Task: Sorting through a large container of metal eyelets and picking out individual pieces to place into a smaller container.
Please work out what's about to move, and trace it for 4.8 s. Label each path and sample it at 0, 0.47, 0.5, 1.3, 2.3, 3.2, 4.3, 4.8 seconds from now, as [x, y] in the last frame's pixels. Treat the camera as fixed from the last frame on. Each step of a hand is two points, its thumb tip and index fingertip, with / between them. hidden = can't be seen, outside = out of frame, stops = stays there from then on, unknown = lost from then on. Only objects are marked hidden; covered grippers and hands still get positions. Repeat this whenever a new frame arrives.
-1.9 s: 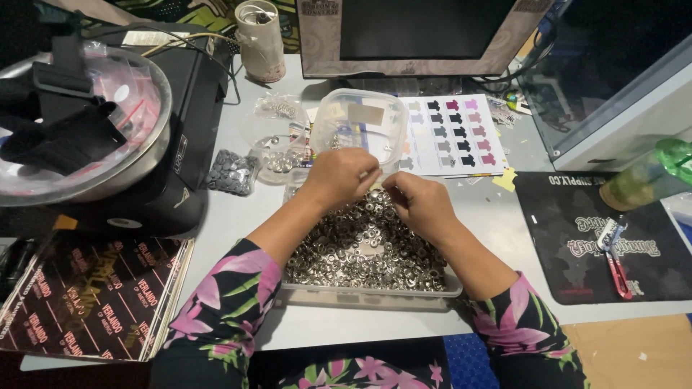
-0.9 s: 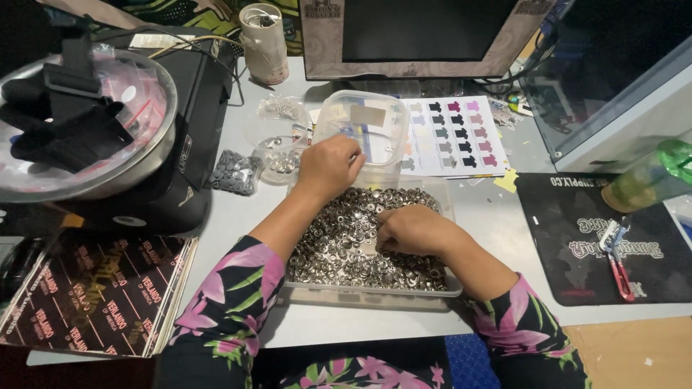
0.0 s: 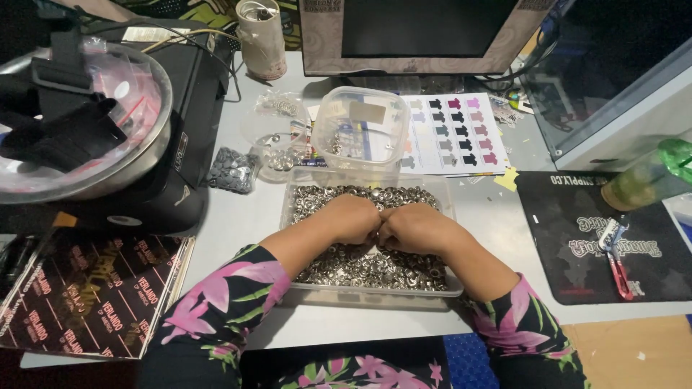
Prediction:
metal eyelet: [378, 227] [377, 209] [382, 204] [353, 151] hidden hidden hidden hidden
metal eyelet: hidden hidden hidden hidden hidden [339, 212] [248, 142] hidden
left hand: [365, 236]/[362, 233] [378, 216]/[382, 215] [381, 209]/[384, 207] [350, 153]/[348, 159] [341, 236]/[348, 226] [349, 219]/[348, 218] [261, 142]/[257, 143] [345, 233]/[353, 228]

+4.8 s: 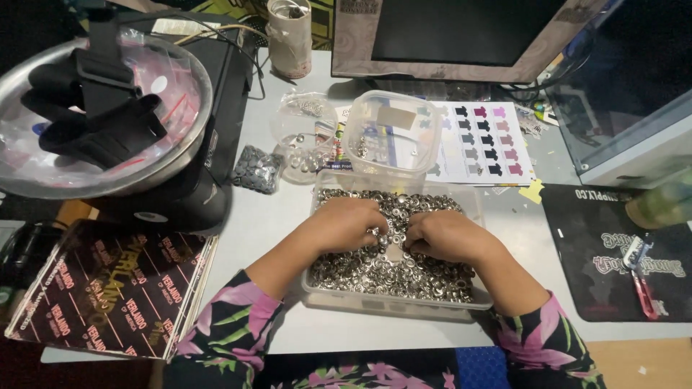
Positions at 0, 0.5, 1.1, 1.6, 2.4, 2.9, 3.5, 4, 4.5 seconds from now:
metal eyelet: hidden hidden hidden [374, 220] [295, 145] hidden hidden hidden hidden
metal eyelet: hidden hidden hidden hidden hidden hidden [387, 206] [352, 184] [289, 145]
left hand: [374, 241]/[382, 236] [362, 259]/[374, 253] [367, 260]/[373, 258] [379, 224]/[382, 219] [298, 144]/[299, 143] [364, 186]/[370, 185] [393, 221]/[386, 217] [364, 183]/[363, 189] [293, 141]/[295, 145]
right hand: [414, 249]/[410, 251] [412, 251]/[411, 251] [412, 250]/[411, 251] [417, 229]/[399, 220] [409, 244]/[404, 240] [407, 243]/[401, 240] [398, 212]/[392, 214] [383, 195]/[377, 193] [382, 221]/[381, 215]

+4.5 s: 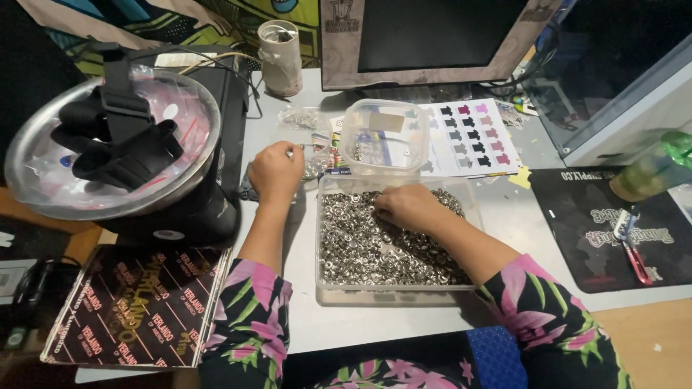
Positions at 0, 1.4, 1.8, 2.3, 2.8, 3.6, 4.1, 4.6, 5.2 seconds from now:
metal eyelet: hidden hidden hidden [361, 201] [332, 165] [295, 157] hidden hidden hidden
metal eyelet: hidden hidden hidden hidden hidden hidden hidden [366, 198] [313, 147]
left hand: [294, 150]/[295, 153] [295, 153]/[294, 155] [295, 154]/[295, 154] [362, 210]/[362, 202] [333, 170]/[330, 170] [302, 156]/[300, 159] [318, 155]/[318, 151] [365, 211]/[365, 205] [316, 152]/[312, 147]
right hand: [383, 217]/[382, 212] [382, 201]/[378, 199] [384, 199]/[382, 203] [379, 209]/[369, 198] [385, 198]/[375, 196] [358, 224]/[345, 222] [367, 219]/[368, 220] [376, 208]/[371, 208] [369, 211]/[364, 208]

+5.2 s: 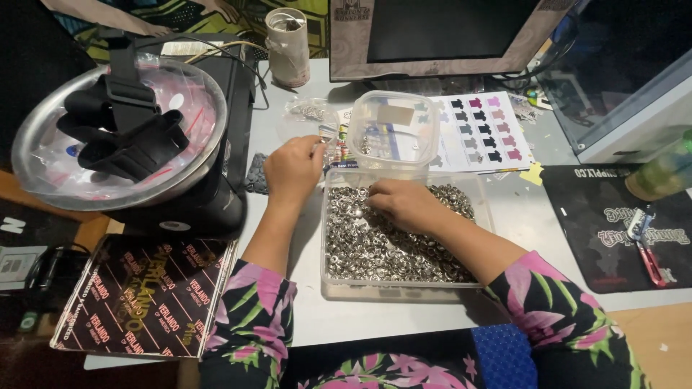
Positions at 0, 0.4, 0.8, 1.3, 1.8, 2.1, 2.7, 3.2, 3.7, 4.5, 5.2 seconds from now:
metal eyelet: [321, 142] [302, 147] hidden hidden hidden hidden hidden hidden hidden hidden hidden
metal eyelet: hidden hidden hidden [372, 196] [377, 192] [359, 180] [303, 136] [300, 146] hidden hidden hidden
metal eyelet: hidden hidden hidden hidden hidden hidden hidden hidden [383, 185] [301, 139] hidden
left hand: [323, 147]/[320, 142] [307, 145]/[304, 146] [330, 152]/[326, 148] [368, 206]/[370, 200] [371, 198]/[372, 193] [359, 184]/[362, 181] [301, 141]/[300, 143] [305, 142]/[303, 141] [379, 181]/[387, 177] [301, 142]/[300, 139] [345, 152]/[345, 151]
right hand: [376, 208]/[371, 204] [373, 214]/[364, 211] [376, 215]/[369, 213] [378, 210]/[379, 206] [379, 198]/[378, 191] [377, 198]/[373, 185] [373, 220]/[368, 215] [376, 222]/[373, 216] [385, 195]/[381, 190] [442, 200]/[435, 195] [432, 228]/[430, 222]

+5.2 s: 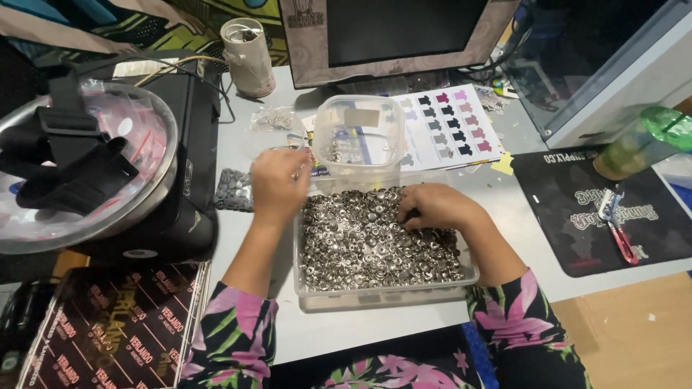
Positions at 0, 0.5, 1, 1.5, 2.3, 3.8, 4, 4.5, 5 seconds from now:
small round clear plastic container: [280, 169] [280, 169] [280, 169] [280, 169] [280, 169] [285, 167] [285, 177] [279, 184] [279, 184]
metal eyelet: hidden hidden hidden hidden [385, 225] [287, 174] hidden hidden hidden
metal eyelet: hidden hidden hidden hidden hidden hidden hidden [389, 214] [359, 196]
left hand: [312, 161]/[311, 160] [349, 228]/[354, 218] [346, 241]/[354, 239] [360, 234]/[366, 233] [385, 230]/[374, 237] [294, 178]/[291, 175] [277, 180]/[280, 178] [367, 209]/[368, 201] [362, 197]/[362, 197]
right hand: [407, 230]/[404, 223] [406, 208]/[398, 208] [401, 225]/[400, 221] [401, 227]/[390, 225] [387, 236]/[382, 230] [399, 239]/[394, 233] [406, 238]/[400, 231] [388, 214]/[385, 210] [403, 203]/[389, 193]

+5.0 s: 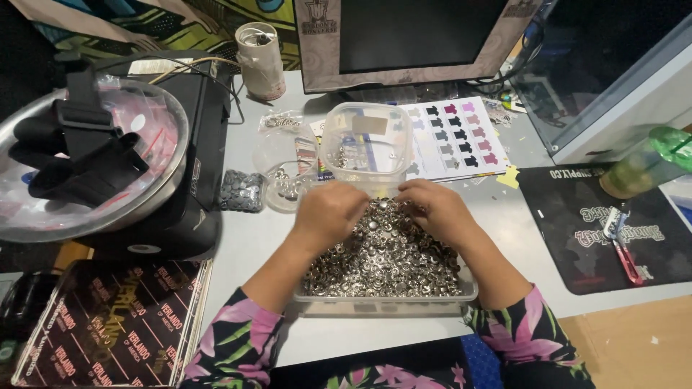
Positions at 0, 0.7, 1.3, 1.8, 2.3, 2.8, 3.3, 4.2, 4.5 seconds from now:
metal eyelet: [365, 202] [282, 155] hidden hidden hidden hidden hidden hidden hidden
metal eyelet: hidden hidden hidden [358, 199] [350, 190] [279, 160] [283, 162] hidden hidden
left hand: [369, 203]/[368, 203] [282, 158]/[280, 157] [339, 184]/[342, 183] [350, 209]/[349, 212] [351, 191]/[358, 190] [285, 159]/[281, 159] [287, 160]/[284, 160] [331, 200]/[344, 203] [335, 205]/[345, 206]
right hand: [409, 211]/[396, 200] [408, 225]/[398, 216] [406, 225]/[398, 221] [403, 227]/[397, 222] stops

